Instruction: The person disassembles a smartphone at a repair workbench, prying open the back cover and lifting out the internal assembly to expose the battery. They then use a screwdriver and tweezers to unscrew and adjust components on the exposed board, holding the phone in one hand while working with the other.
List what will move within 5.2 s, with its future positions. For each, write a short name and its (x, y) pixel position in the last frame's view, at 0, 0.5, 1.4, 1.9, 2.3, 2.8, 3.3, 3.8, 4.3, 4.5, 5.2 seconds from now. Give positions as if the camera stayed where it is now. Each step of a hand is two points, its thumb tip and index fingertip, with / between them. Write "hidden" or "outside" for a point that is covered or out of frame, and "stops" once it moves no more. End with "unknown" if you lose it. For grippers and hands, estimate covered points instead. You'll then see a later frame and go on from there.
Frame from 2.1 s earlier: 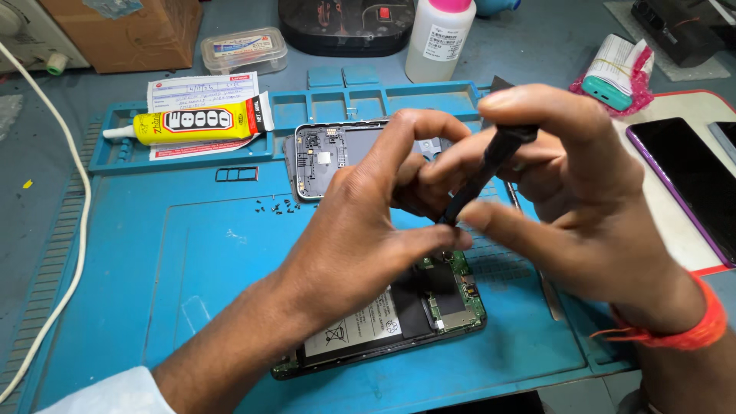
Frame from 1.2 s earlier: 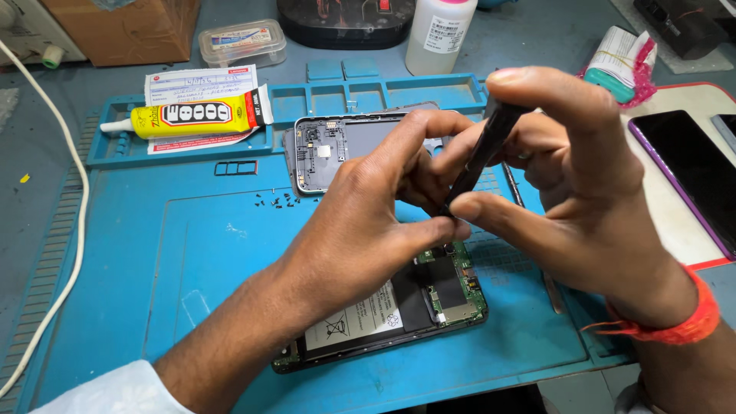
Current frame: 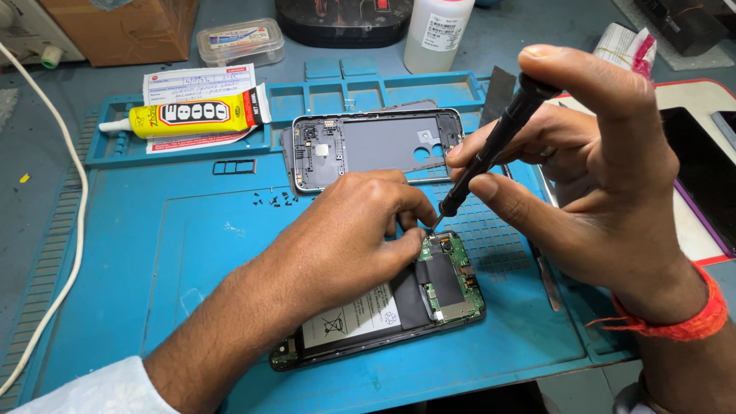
black precision screwdriver: (489, 152) (597, 86) (646, 54) (554, 217) (536, 206) stops
silver metal tweezers: hidden (561, 217) (561, 217) (561, 226) (560, 231) (611, 183) (598, 358) (523, 356) (503, 353) (548, 377) (505, 348)
left hand: (417, 239)/(428, 222) (430, 234)/(416, 219) (469, 212)/(470, 201) (454, 178)/(462, 169) (446, 210)/(450, 195) (446, 286)/(445, 222) (459, 304)/(468, 219) (459, 302)/(470, 215) (452, 300)/(464, 217) stops
right hand: (475, 184)/(534, 59) (555, 120)/(639, 39) (597, 70)/(727, 38) (516, 242)/(523, 209) (535, 203)/(563, 197) (621, 198)/(617, 166) (577, 354)/(592, 336) (549, 410)/(554, 396) (512, 409)/(523, 394) (551, 381)/(580, 361) (532, 410)/(528, 392)

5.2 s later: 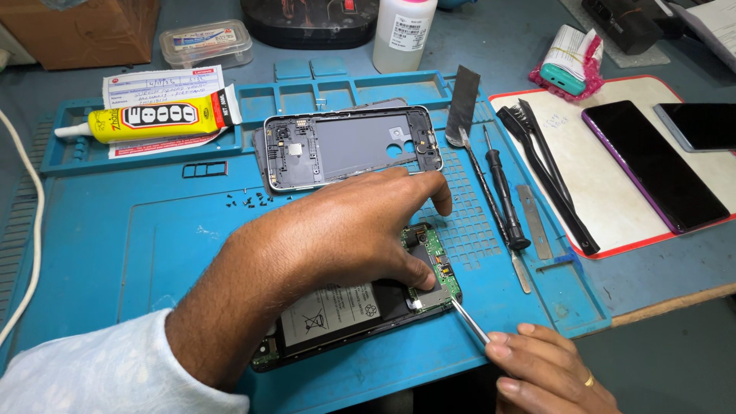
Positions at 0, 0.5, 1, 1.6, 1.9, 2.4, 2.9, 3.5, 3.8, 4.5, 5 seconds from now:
black precision screwdriver: (504, 195) (504, 195) (504, 195) (504, 195) (504, 195) (504, 195) (510, 185) (570, 224) (539, 243) (529, 249) (526, 253)
silver metal tweezers: (483, 336) (475, 337) (466, 336) (466, 328) (620, 297) (560, 220) (549, 210) (529, 191) stops
left hand: (430, 292)/(439, 211) (429, 293)/(437, 212) (427, 290)/(436, 211) (445, 306)/(410, 281) (439, 319)/(438, 307) (420, 311)/(403, 305) (388, 279)/(394, 240) (396, 281)/(388, 214) (419, 285)/(419, 215) (436, 289)/(431, 226) (455, 301)/(467, 263)
right hand: (511, 393)/(506, 376) (485, 393)/(487, 380) (477, 399)/(471, 383) (485, 385)/(482, 359) (602, 295)/(632, 275) (533, 212)/(539, 176) (537, 238)/(511, 213) (551, 245)/(625, 140) (528, 260)/(577, 170) (518, 258)/(567, 171) (508, 261)/(562, 174)

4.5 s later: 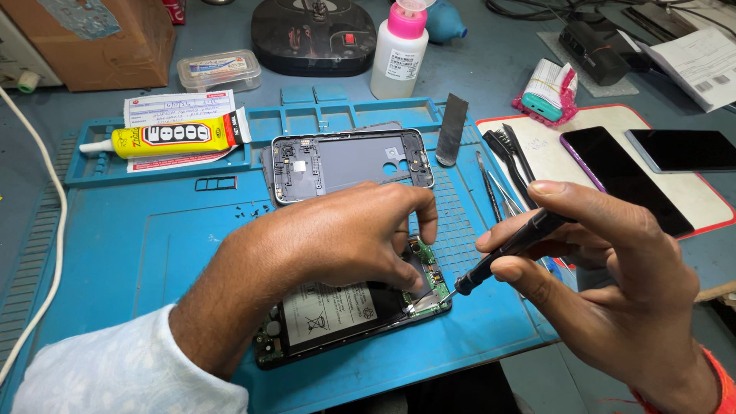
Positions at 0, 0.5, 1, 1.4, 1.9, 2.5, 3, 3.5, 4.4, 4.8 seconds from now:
black precision screwdriver: (506, 251) (502, 254) (501, 249) (501, 252) (494, 257) (495, 255) (500, 253) (491, 251) (544, 194) (566, 167)
left hand: (429, 297)/(424, 239) (447, 308)/(458, 274) (469, 306)/(509, 212) (480, 326)/(528, 193) (458, 321)/(479, 260) (449, 309)/(457, 286) (471, 322)/(457, 279) (466, 325)/(445, 275) (441, 278)/(432, 257) (442, 229)/(438, 219)
right hand: (504, 267)/(543, 187) (494, 270)/(539, 190) (485, 294)/(511, 210) (488, 290)/(502, 222) (489, 292)/(499, 221) (492, 293)/(502, 216) (475, 293)/(510, 206) (485, 293)/(514, 200) (520, 217)/(614, 114) (542, 184)/(646, 106)

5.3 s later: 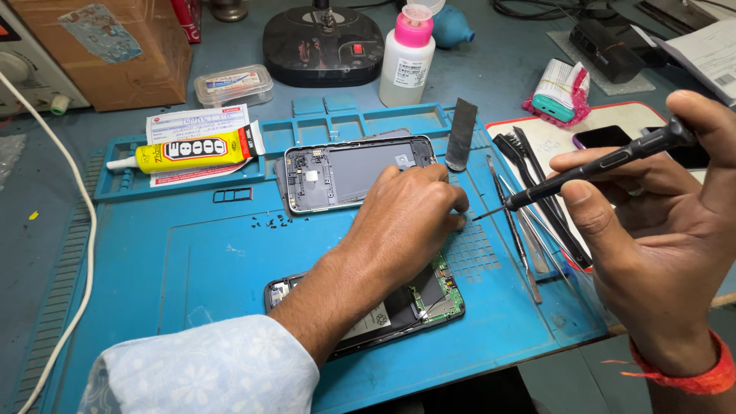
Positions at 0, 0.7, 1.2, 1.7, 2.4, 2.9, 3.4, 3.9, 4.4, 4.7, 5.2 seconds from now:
black precision screwdriver: (582, 171) (557, 235) (501, 236) (484, 239) stops
silver metal tweezers: (536, 230) (536, 230) (536, 230) (540, 227) (602, 176) (582, 320) (561, 336) (521, 373) (500, 394) (475, 394) (574, 324)
left hand: (458, 225)/(458, 218) (407, 234)/(408, 216) (403, 236)/(400, 219) (409, 247)/(400, 230) (460, 335)/(439, 281) (433, 322)/(430, 286) (417, 314)/(420, 275) (399, 304)/(418, 251) (408, 303)/(417, 240) stops
right hand: (570, 182)/(667, 116) (546, 238)/(632, 203) (504, 274)/(500, 250) (526, 227)/(549, 213) (586, 186)/(588, 168) (565, 310)/(578, 291) (528, 313)/(541, 298) (474, 335)/(495, 323) (459, 343)/(474, 336) (444, 349)/(451, 343) (541, 300)/(579, 269)

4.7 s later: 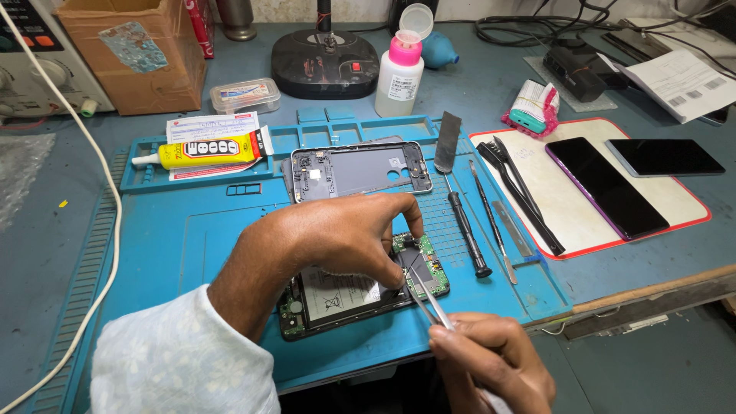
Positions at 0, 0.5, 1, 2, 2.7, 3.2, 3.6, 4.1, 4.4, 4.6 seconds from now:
silver metal tweezers: (454, 343) (539, 289) (529, 287) (520, 344) (517, 350) (528, 327) (561, 269) (552, 265) (555, 263) (558, 263)
left hand: (400, 290)/(409, 236) (402, 290)/(409, 234) (401, 290)/(410, 234) (396, 292)/(403, 219) (395, 289)/(400, 224) (398, 289)/(404, 226) (402, 292)/(404, 229) (412, 275)/(419, 250) (413, 271)/(422, 249) (411, 268)/(418, 250)
right hand: (433, 335)/(438, 326) (519, 290)/(552, 261) (512, 292)/(540, 271) (506, 332)/(531, 332) (487, 332)/(511, 330) (494, 323)/(519, 310) (548, 274)/(556, 261) (534, 264)/(542, 249) (539, 263)/(547, 248) (544, 262)/(550, 247)

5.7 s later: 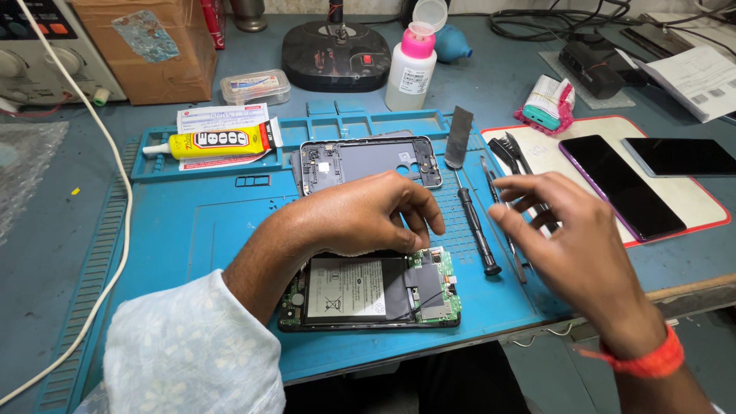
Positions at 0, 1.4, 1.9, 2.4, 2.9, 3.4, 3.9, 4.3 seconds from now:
opened smartphone with exposed battery and board: (368, 290) (363, 292) (365, 293) (361, 294) (358, 295) (360, 294) (357, 298) (355, 298)
left hand: (422, 250)/(434, 235) (405, 275)/(389, 265) (428, 247)/(438, 233) (394, 270)/(403, 264) (398, 286)/(409, 270) (400, 281)/(406, 269) (395, 296)/(401, 276) (404, 291)/(396, 276)
right hand: (496, 216)/(501, 188) (441, 328)/(456, 233) (423, 323)/(427, 288) (426, 310)/(436, 288) (433, 299)/(431, 284) (435, 293)/(427, 277) (429, 295)/(425, 278) (428, 292)/(424, 276)

